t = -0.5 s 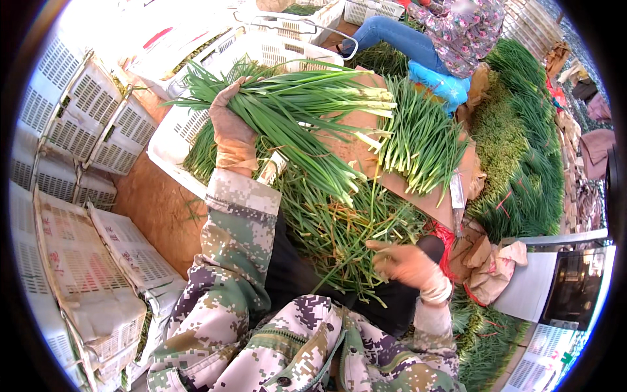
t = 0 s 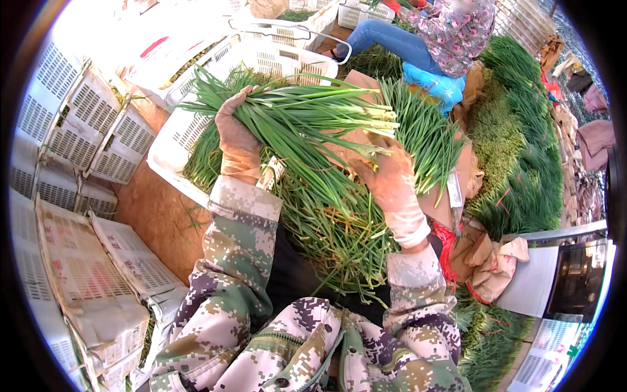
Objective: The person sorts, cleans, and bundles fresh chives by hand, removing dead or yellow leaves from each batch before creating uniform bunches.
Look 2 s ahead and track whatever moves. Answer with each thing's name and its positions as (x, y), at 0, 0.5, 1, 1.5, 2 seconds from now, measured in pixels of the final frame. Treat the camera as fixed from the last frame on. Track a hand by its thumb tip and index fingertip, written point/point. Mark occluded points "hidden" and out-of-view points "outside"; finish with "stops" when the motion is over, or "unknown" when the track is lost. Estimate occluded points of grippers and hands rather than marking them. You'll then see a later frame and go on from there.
bunch of green chives: (289, 118) (274, 116) (281, 115) (275, 119) (273, 113)
left hand: (238, 96)/(251, 86) (231, 99)/(239, 89) (245, 96)/(254, 87) stops
right hand: (356, 158)/(368, 138) (381, 258)/(378, 259) (344, 157)/(351, 135) (362, 177)/(361, 171) (357, 225)/(358, 201)

